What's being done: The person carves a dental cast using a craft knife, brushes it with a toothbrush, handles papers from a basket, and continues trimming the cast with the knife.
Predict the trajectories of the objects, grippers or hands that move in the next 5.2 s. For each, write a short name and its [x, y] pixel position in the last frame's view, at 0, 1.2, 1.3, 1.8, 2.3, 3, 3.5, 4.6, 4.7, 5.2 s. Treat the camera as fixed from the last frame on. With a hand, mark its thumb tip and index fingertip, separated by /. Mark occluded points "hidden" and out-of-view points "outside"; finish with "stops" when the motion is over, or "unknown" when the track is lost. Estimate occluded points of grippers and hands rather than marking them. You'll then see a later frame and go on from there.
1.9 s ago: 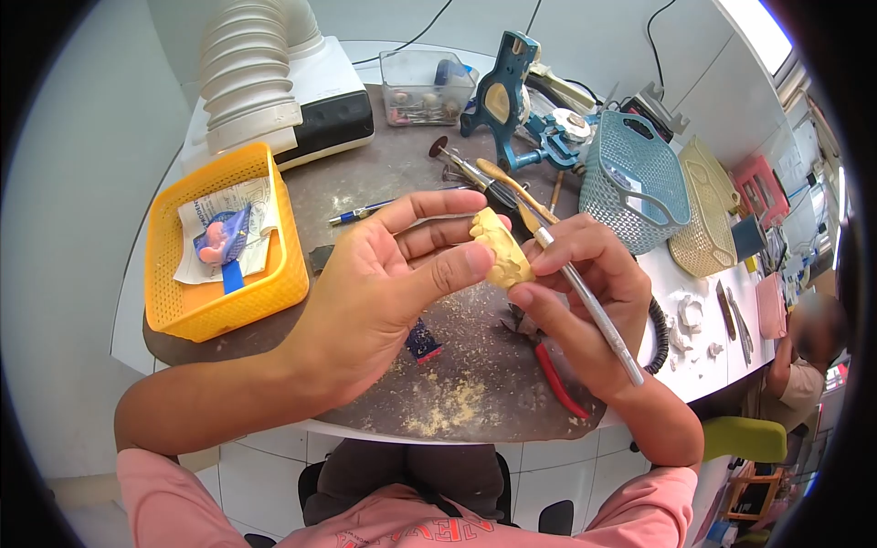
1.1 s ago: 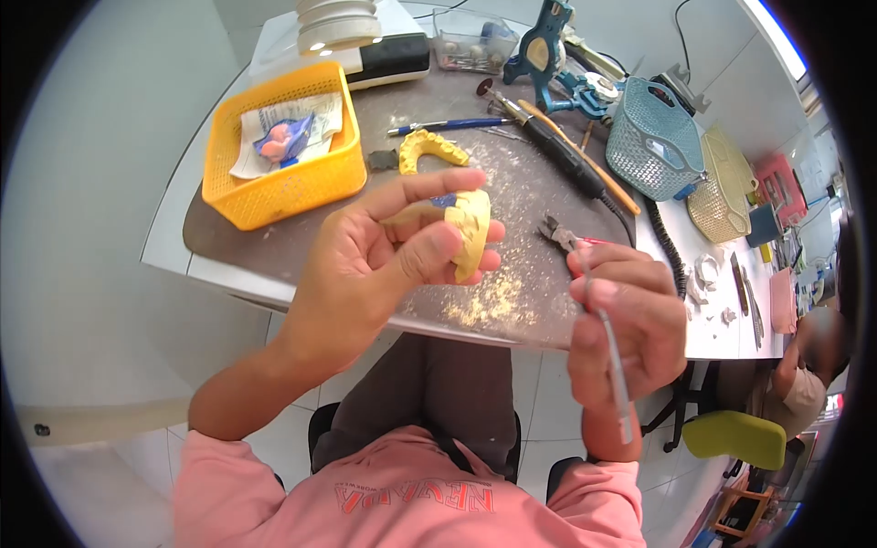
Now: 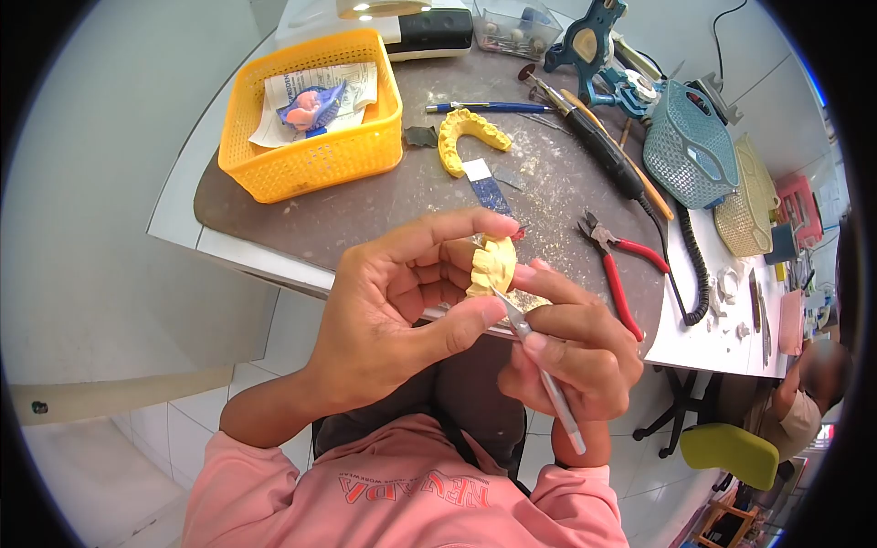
pale yellow dental cast: [493, 266] [473, 271] [473, 271] [481, 266] [478, 264] [480, 271] [477, 276] [465, 285] [464, 285] [466, 292]
silver craft knife: [540, 367] [527, 373] [528, 374] [530, 369] [595, 389] [541, 367] [539, 367] [527, 372] [525, 373] [534, 383]
left hand: [498, 314]/[505, 220] [479, 309]/[483, 233] [478, 310]/[484, 237] [486, 304]/[496, 231] [483, 299]/[496, 231] [503, 300]/[509, 225] [514, 306]/[511, 246] [498, 307]/[501, 253] [501, 310]/[503, 256] [499, 329]/[499, 242]
right hand: [495, 340]/[532, 335] [474, 344]/[507, 340] [474, 343]/[507, 339] [487, 322]/[519, 331] [553, 337]/[595, 336] [497, 317]/[532, 329] [492, 324]/[522, 328] [484, 324]/[512, 332] [484, 324]/[510, 334] [482, 343]/[518, 344]

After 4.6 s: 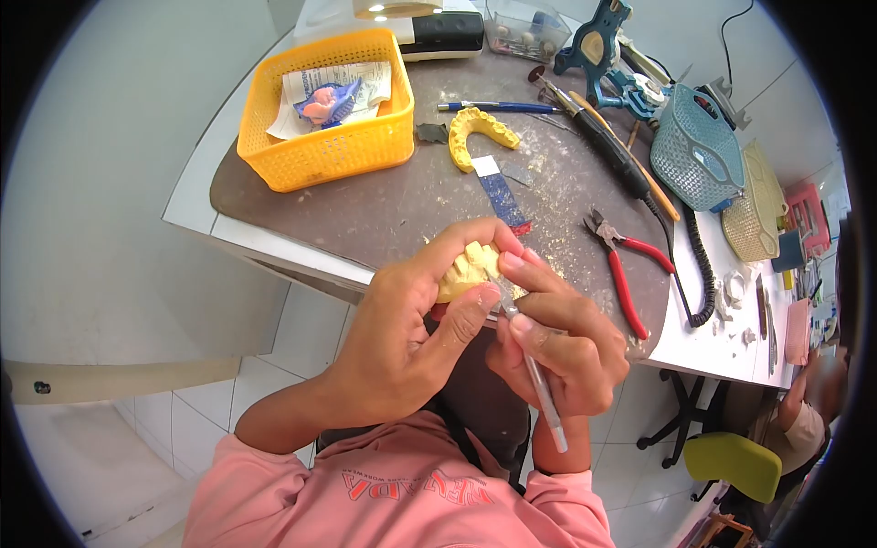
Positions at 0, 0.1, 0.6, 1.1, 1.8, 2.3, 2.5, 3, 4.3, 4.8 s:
left hand: [501, 291]/[506, 242] [504, 295]/[508, 245] [501, 312]/[504, 232] [497, 314]/[497, 250] [501, 316]/[498, 238] [505, 308]/[493, 219] [501, 309]/[500, 224] [496, 305]/[503, 225] [491, 307]/[504, 236] [498, 303]/[503, 238]
right hand: [488, 311]/[515, 318] [488, 311]/[513, 320] [486, 329]/[521, 329] [480, 331]/[510, 331] [497, 323]/[532, 330] [482, 331]/[516, 330] [482, 327]/[515, 331] [494, 318]/[523, 330] [482, 326]/[517, 331] [478, 329]/[512, 331]

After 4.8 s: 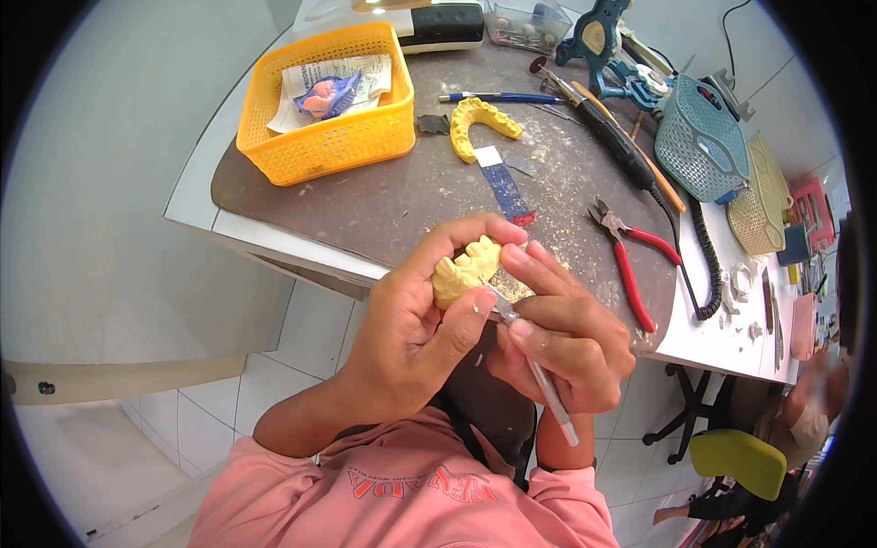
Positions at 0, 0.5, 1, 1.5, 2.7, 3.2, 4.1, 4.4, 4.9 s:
left hand: [501, 293]/[506, 227] [503, 297]/[507, 232] [504, 299]/[507, 241] [504, 308]/[513, 239] [507, 303]/[510, 246] [513, 310]/[508, 240] [493, 297]/[506, 226] [507, 306]/[510, 229] [507, 302]/[511, 231]
right hand: [481, 320]/[516, 322] [482, 320]/[516, 321] [484, 325]/[514, 324] [499, 321]/[533, 324] [486, 326]/[515, 323] [494, 319]/[531, 320] [490, 330]/[534, 326] [493, 326]/[531, 324] [489, 321]/[525, 319]

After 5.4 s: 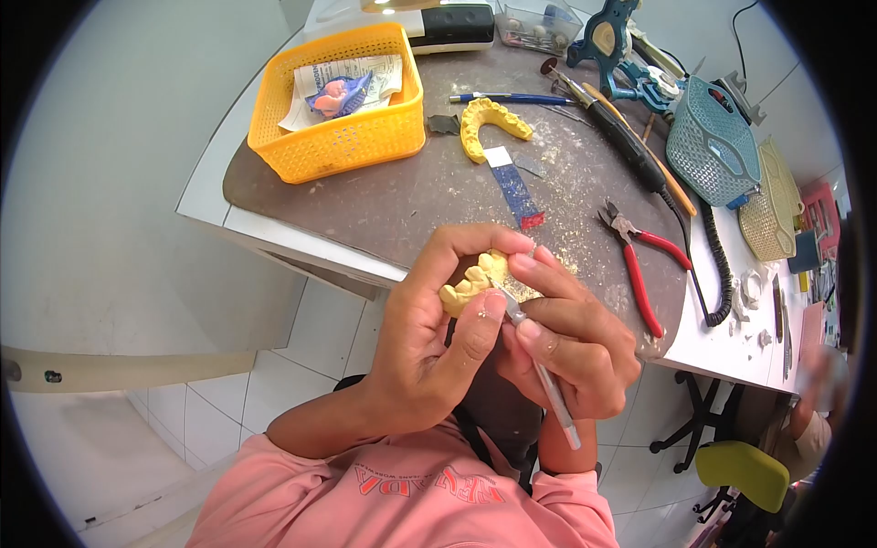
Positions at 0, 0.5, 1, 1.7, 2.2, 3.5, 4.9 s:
pale yellow dental cast: [474, 279] [469, 280] [496, 254] [493, 112] [472, 134] [483, 145] [571, 88]
silver craft knife: [536, 360] [534, 362] [656, 356] [688, 170] [668, 157] [675, 178] [701, 173]
orange toothbrush: [645, 147] [645, 147] [645, 147] [645, 147] [645, 147] [599, 135] [640, 130]
left hand: [504, 300]/[514, 240] [498, 296]/[510, 238] [490, 272]/[527, 226] [497, 118]/[497, 75] [495, 166]/[484, 95] [515, 187]/[495, 109] [560, 49]/[585, 61]
right hand: [488, 322]/[521, 321] [482, 326]/[516, 319] [599, 294]/[635, 282] [685, 148]/[667, 127] [647, 138]/[635, 116] [613, 157]/[605, 129] [664, 144]/[653, 115]

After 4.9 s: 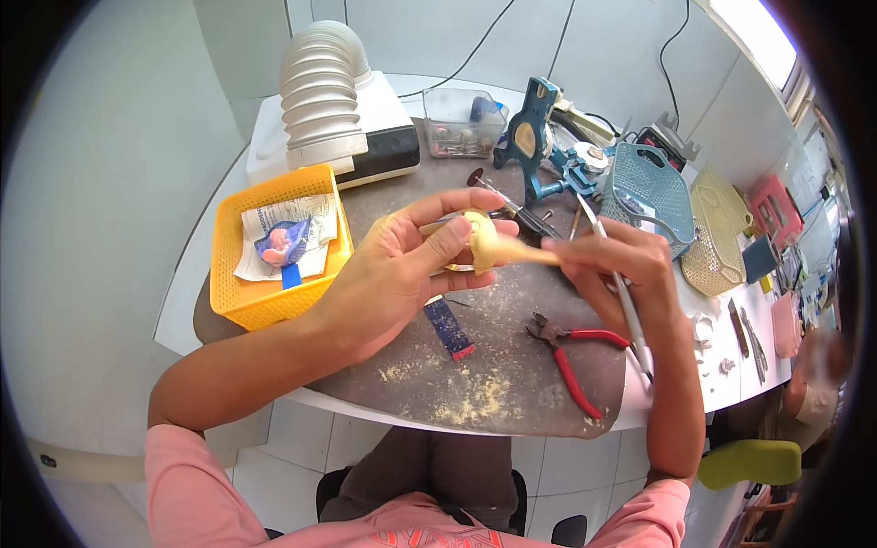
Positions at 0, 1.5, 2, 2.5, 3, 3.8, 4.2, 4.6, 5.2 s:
pale yellow dental cast: [480, 238] [533, 232] [543, 235] [512, 266] [513, 270] [325, 379] [334, 378] [342, 381] [343, 378]
silver craft knife: [617, 278] [601, 295] [627, 270] [608, 293] [620, 296] [499, 459] [407, 440] [396, 433] [392, 428]
orange toothbrush: [551, 258] [543, 288] stops
left hand: [465, 208]/[496, 198] [494, 263]/[502, 213] [451, 224]/[475, 253] [495, 276]/[502, 244] [510, 291]/[515, 240] [345, 404]/[317, 337] [356, 407]/[333, 341] [363, 408]/[342, 344] [366, 407]/[341, 342]
right hand: [580, 256]/[565, 235] [536, 256]/[539, 217] [553, 229]/[544, 220] [530, 261]/[529, 254] [543, 255]/[536, 241] [456, 435]/[470, 425] [385, 419]/[395, 415] [374, 415]/[386, 414] [376, 417]/[383, 410]

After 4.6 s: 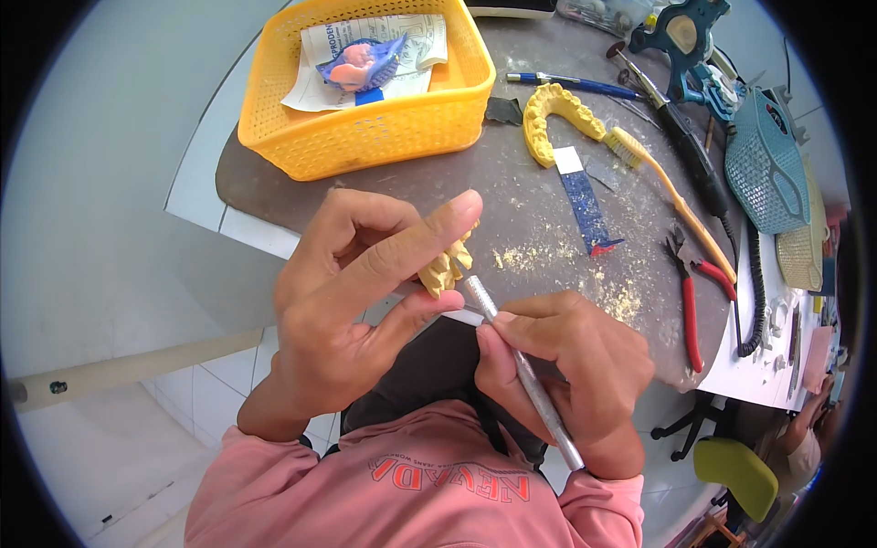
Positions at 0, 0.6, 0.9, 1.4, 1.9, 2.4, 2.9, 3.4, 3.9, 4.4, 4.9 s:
pale yellow dental cast: [445, 266] [447, 261] [446, 263] [444, 280] [443, 281] [441, 282] [444, 269] [445, 233] [451, 234] [465, 219] [468, 217]
silver craft knife: [518, 359] [509, 350] [514, 342] [514, 352] [508, 348] [503, 353] [523, 353] [575, 382] [554, 383] [530, 369] [527, 361]
left hand: [467, 311]/[459, 206] [473, 311]/[454, 203] [478, 316]/[454, 209] [469, 312]/[462, 230] [467, 307]/[463, 231] [464, 304]/[465, 229] [471, 310]/[463, 218] [436, 263]/[454, 192] [456, 275]/[482, 188] [442, 276]/[488, 182] [447, 275]/[487, 184]
right hand: [485, 325]/[512, 329] [482, 327]/[504, 321] [486, 309]/[506, 309] [485, 322]/[505, 323] [484, 319]/[505, 321] [477, 319]/[499, 324] [494, 309]/[515, 327] [542, 363]/[569, 348] [517, 361]/[544, 353] [509, 345]/[531, 348] [510, 339]/[529, 342]

